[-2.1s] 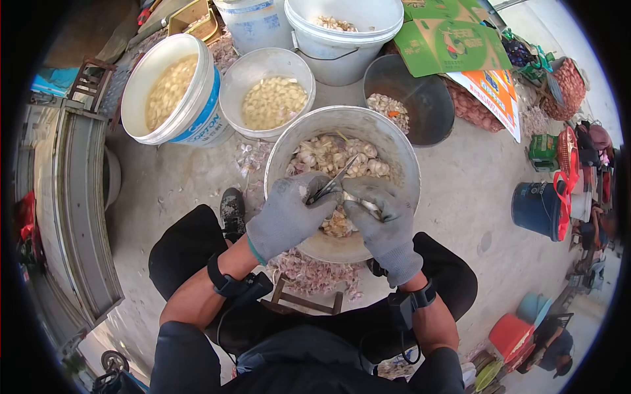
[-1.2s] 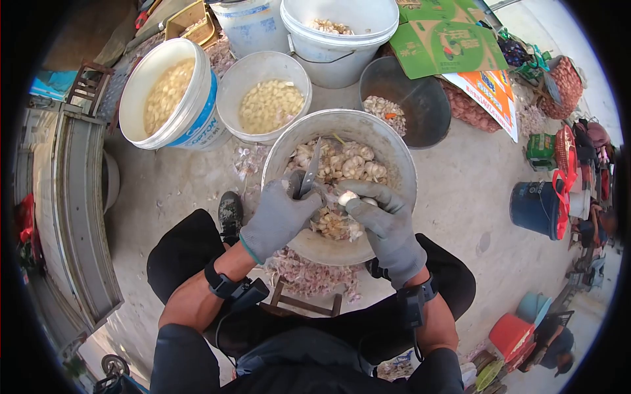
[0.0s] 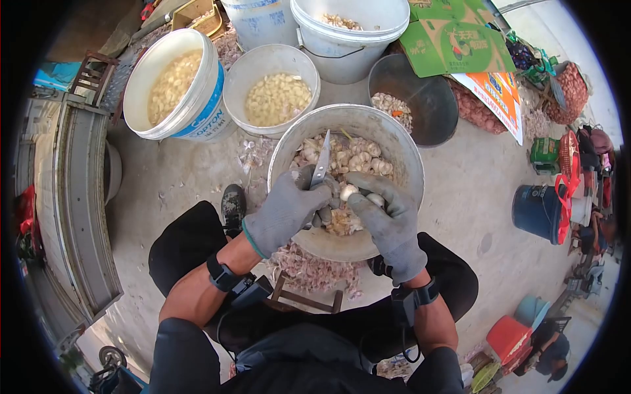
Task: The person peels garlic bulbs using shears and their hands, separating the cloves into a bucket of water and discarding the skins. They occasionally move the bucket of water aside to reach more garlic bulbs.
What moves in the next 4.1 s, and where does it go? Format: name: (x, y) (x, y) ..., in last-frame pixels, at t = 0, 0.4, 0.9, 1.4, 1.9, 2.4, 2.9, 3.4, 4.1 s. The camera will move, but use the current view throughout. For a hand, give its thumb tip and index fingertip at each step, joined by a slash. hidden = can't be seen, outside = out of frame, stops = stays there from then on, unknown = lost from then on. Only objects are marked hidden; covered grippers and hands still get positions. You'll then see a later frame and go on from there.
small paring knife: (319, 171) (331, 177) (335, 191) (323, 189) (306, 174) (317, 177) (322, 181) (320, 188) (325, 195)
garlic bulb with stalk: (372, 200) (368, 201) (364, 206) (353, 213) (368, 202) (374, 199) (365, 222) (367, 206) (359, 221)
garlic clove: (349, 192) (355, 193) (353, 198) (344, 204) (352, 191) (358, 186) (353, 198) stops
left hand: (330, 191)/(333, 191) (337, 198)/(330, 198) (341, 200)/(342, 185) (331, 201)/(328, 196) (328, 182)/(333, 186) (337, 193)/(332, 194) (339, 199)/(336, 201) (337, 198)/(329, 202) (340, 209)/(332, 208)
right hand: (355, 197)/(352, 176) (350, 201)/(349, 177) (352, 208)/(356, 176) (342, 217)/(346, 182) (352, 206)/(352, 178) (359, 195)/(358, 175) (366, 199)/(350, 187) (349, 208)/(348, 180) (353, 210)/(344, 192)

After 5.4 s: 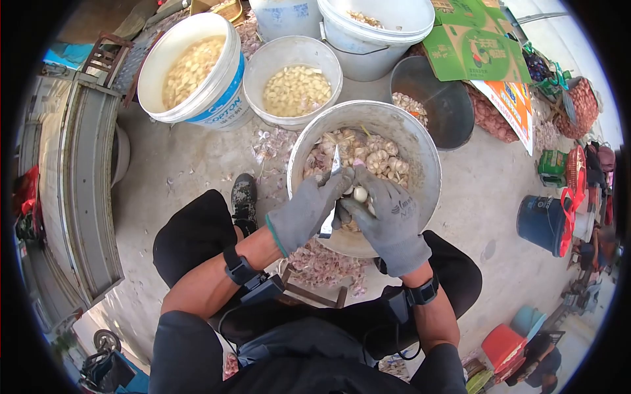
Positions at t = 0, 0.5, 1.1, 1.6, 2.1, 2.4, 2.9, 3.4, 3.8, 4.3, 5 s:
small paring knife: (333, 177) (335, 185) (328, 180) (337, 192) (275, 119) (295, 132) (352, 139) (335, 138) (323, 134) (400, 168) (371, 150)
garlic bulb with stalk: (361, 195) (367, 208) (366, 205) (370, 202) (363, 202) (385, 201) (395, 179) (418, 191) (418, 194) (424, 192) (438, 204)
left hand: (352, 173)/(357, 194) (354, 195)/(358, 204) (348, 188)/(349, 201) (340, 211)/(337, 213) (267, 83)/(291, 94) (307, 98)/(323, 107) (366, 166)/(358, 156) (355, 141)/(353, 140) (342, 143)/(340, 135) (411, 196)/(412, 175) (388, 165)/(386, 162)
right hand: (346, 206)/(358, 177) (342, 213)/(355, 169) (353, 207)/(351, 174) (359, 200)/(358, 193) (359, 185)/(354, 183) (388, 184)/(378, 171) (399, 186)/(402, 159) (419, 196)/(416, 180) (424, 193)/(417, 181) (428, 189)/(424, 179) (447, 205)/(439, 186)

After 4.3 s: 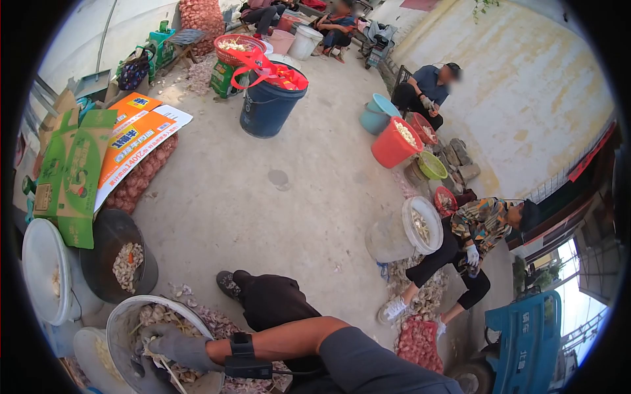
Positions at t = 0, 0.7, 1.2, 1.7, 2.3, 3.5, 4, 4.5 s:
small paring knife: (136, 366) (136, 361) (121, 368) (131, 379) (132, 374) (136, 383) (139, 388) (135, 382)
garlic bulb with stalk: (152, 347) (156, 344) (145, 337) (136, 354) (140, 361) (142, 365) (150, 378) (156, 374)
left hand: (156, 358)/(142, 353) (145, 349)/(145, 347) (125, 356)/(126, 349) (140, 370)/(119, 356) (138, 367)/(125, 362) (144, 377)/(134, 369) (143, 385)/(143, 377) (142, 378)/(144, 369)
right hand: (148, 345)/(143, 344) (153, 341)/(145, 335) (156, 349)/(132, 318) (154, 364)/(124, 337) (151, 372)/(122, 350) (152, 375)/(127, 356) (163, 379)/(137, 371) (168, 376)/(144, 370)

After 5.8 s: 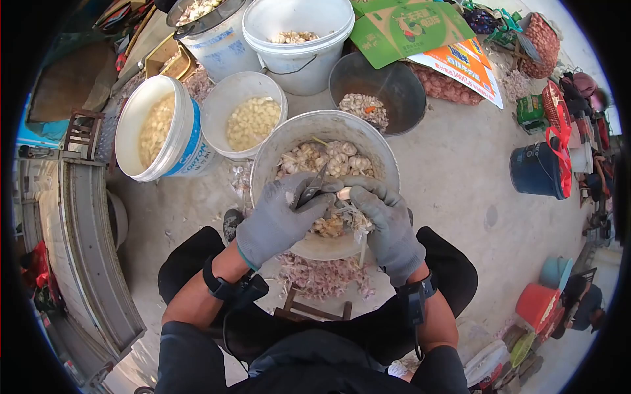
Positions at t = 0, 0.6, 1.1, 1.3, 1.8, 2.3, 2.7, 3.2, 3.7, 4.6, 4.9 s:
small paring knife: (314, 185) (325, 210) (324, 214) (323, 206) (323, 206) (327, 208) (316, 203) (310, 195) (317, 196) (304, 185) (311, 206)
garlic bulb with stalk: (358, 217) (359, 222) (364, 230) (365, 231) (369, 228) (358, 230) (360, 232) (364, 226) (357, 230) (360, 238) (361, 230)
garlic clove: (344, 193) (341, 202) (342, 214) (342, 212) (346, 208) (338, 212) (341, 204) (348, 198) (339, 204) (345, 205) (349, 198)
left hand: (327, 206)/(323, 190) (328, 213)/(328, 200) (328, 220)/(329, 209) (329, 217)/(328, 208) (335, 217)/(329, 211) (323, 218)/(324, 208) (323, 212)/(320, 205) (321, 210)/(316, 209) (328, 213)/(320, 213) (323, 202)/(320, 203) (332, 213)/(327, 203)
right hand: (357, 193)/(343, 184) (353, 197)/(343, 191) (348, 201)/(342, 201) (348, 201)/(341, 203) (354, 195)/(345, 202) (346, 198)/(341, 207) (342, 211)/(337, 198) (354, 203)/(343, 191) (346, 206)/(338, 197) (347, 218)/(333, 197) (354, 203)/(342, 187)

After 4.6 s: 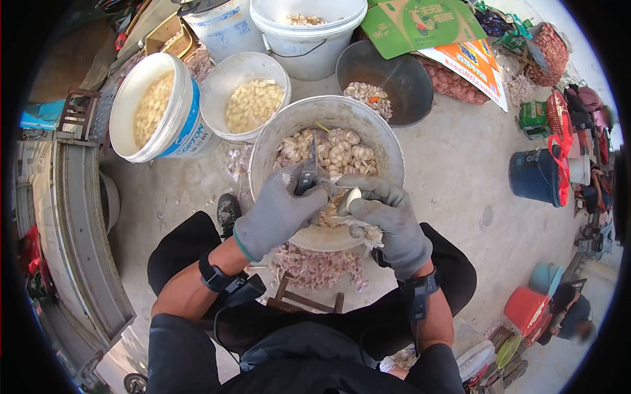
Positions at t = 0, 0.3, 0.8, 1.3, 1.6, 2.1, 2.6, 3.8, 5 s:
small paring knife: (310, 171) (317, 194) (319, 196) (322, 194) (334, 203) (321, 177) (316, 172) (339, 199) (330, 196)
left hand: (329, 191)/(325, 191) (339, 203)/(333, 192) (336, 203)/(330, 195) (340, 207)/(333, 195) (333, 205)/(338, 189) (335, 200)/(335, 194) (335, 196)/(333, 194) (344, 207)/(344, 192) (342, 201)/(344, 188)
right hand: (355, 209)/(341, 186) (363, 194)/(350, 177) (353, 199)/(344, 182) (359, 195)/(346, 182) (357, 196)/(350, 185) (357, 201)/(347, 186) (353, 209)/(344, 188) (362, 196)/(348, 190) (368, 194)/(358, 182)

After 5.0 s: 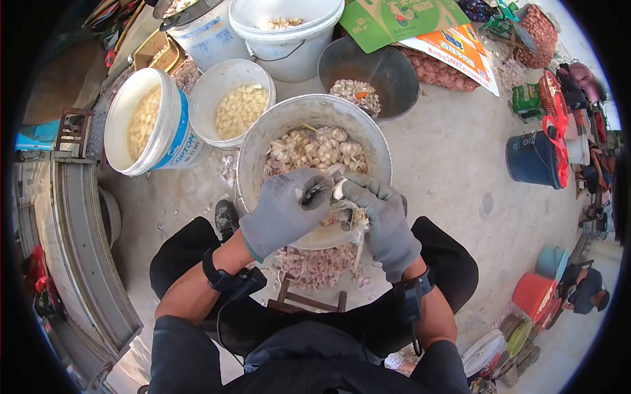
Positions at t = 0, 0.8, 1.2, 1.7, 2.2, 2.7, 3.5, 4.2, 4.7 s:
small paring knife: (312, 193) (294, 177) (291, 178) (299, 187) (279, 175) (275, 180) (269, 187) (140, 163) (284, 196)
garlic bulb with stalk: (356, 217) (356, 227) (355, 217) (354, 214) (360, 232) (341, 222) (306, 223) (314, 215) (315, 178)
garlic clove: (339, 189) (342, 192) (336, 193) (327, 204) (334, 197) (319, 189) hidden hidden hidden
left hand: (324, 197)/(325, 184) (306, 185)/(302, 172) (308, 199)/(304, 167) (312, 207)/(311, 198) (291, 189)/(290, 176) (204, 164)/(196, 153) (280, 203)/(283, 207) (122, 134)/(140, 125) (299, 207)/(295, 184)
right hand: (349, 188)/(340, 177) (343, 204)/(336, 182) (338, 204)/(335, 178) (331, 217)/(332, 170) (343, 208)/(322, 190) (330, 192)/(314, 183) (291, 216)/(287, 181) (310, 194)/(296, 184) (322, 200)/(317, 169)

